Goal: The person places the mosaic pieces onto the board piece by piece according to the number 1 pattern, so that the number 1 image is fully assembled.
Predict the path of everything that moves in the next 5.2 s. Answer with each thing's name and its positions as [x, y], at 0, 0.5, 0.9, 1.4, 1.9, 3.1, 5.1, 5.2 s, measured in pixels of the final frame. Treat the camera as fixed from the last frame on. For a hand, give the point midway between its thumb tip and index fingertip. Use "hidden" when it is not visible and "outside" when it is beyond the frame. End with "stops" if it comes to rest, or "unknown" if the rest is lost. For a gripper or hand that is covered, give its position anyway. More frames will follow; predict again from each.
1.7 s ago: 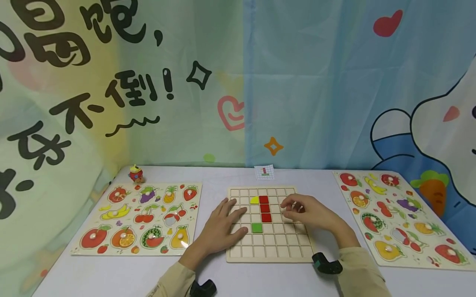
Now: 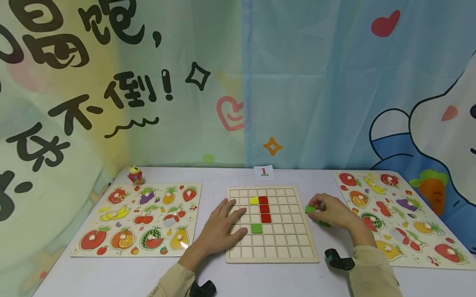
green square mosaic tile: [310, 210] [303, 207] [298, 208] [290, 210] [283, 212] [268, 225] stops
right hand: [312, 209] [305, 206] [300, 207] [293, 210] [285, 212] [271, 224] [310, 210] [310, 208]

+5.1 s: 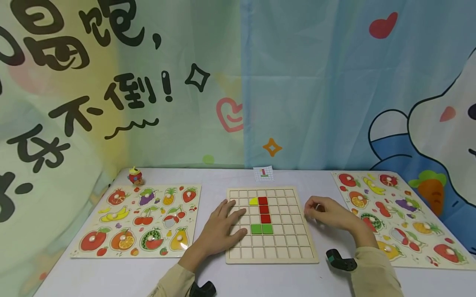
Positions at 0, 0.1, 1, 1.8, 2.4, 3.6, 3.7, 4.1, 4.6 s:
green square mosaic tile: hidden hidden [319, 211] [306, 210] [298, 213] [280, 222] [279, 222] [279, 226] [278, 228]
right hand: [309, 211] [310, 209] [318, 209] [306, 208] [298, 212] [281, 221] [281, 222] stops

